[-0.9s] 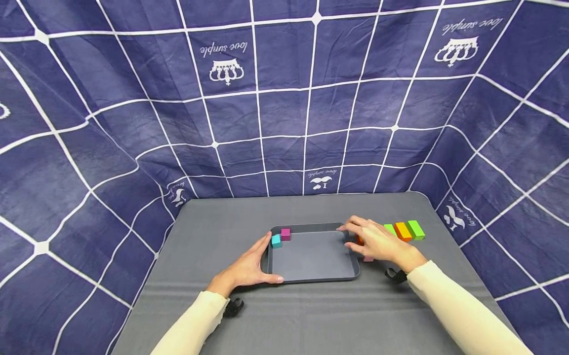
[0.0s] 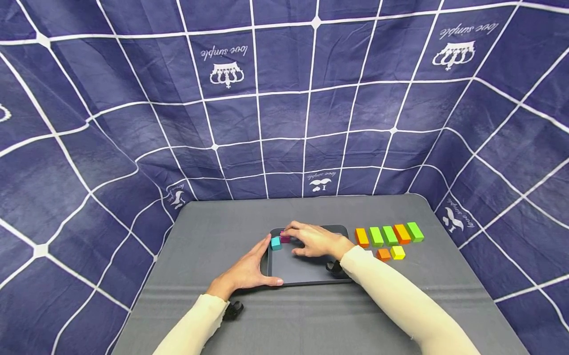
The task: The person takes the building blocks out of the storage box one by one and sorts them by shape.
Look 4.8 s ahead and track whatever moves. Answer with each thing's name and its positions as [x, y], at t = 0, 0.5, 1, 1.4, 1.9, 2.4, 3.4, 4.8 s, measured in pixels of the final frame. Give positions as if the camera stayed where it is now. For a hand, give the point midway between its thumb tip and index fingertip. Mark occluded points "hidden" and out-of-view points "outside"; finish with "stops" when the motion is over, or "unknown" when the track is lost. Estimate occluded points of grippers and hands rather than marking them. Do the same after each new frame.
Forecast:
magenta cube block: [285, 238] [289, 244] [292, 246] [293, 245] [297, 243] [304, 241] [338, 235] [389, 233]
right hand: [283, 247] [282, 249] [285, 251] [287, 250] [291, 247] [299, 247] [333, 238] [388, 236]

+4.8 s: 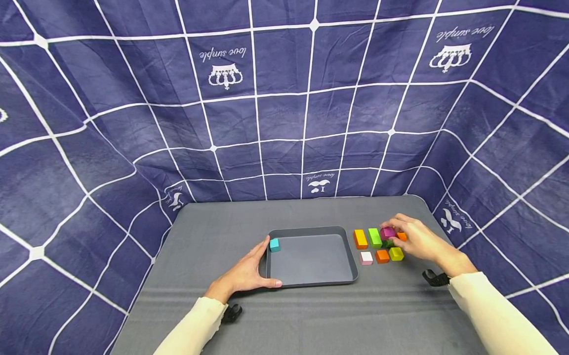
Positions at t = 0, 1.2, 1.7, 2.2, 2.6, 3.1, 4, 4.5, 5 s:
magenta cube block: [388, 234] [412, 248] [410, 253] stops
right hand: [387, 237] [411, 252] [409, 258] [410, 258] [410, 256] [391, 244] [320, 241] [289, 245] [271, 249]

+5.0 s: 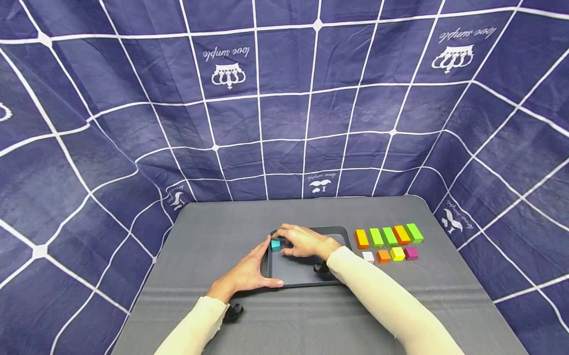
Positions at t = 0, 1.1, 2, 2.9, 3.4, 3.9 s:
cyan cube block: [276, 245] [279, 249] [284, 248] [296, 247] [311, 246] [326, 243]
right hand: [273, 248] [273, 254] [277, 253] [290, 251] [305, 249] [321, 248]

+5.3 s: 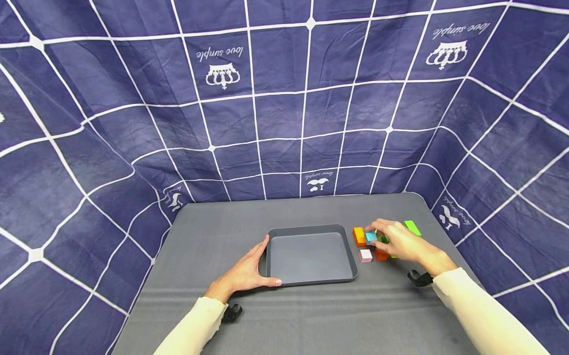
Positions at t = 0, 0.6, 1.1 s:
cyan cube block: [371, 238] [395, 236] [415, 240]
right hand: [368, 241] [394, 239] [413, 243]

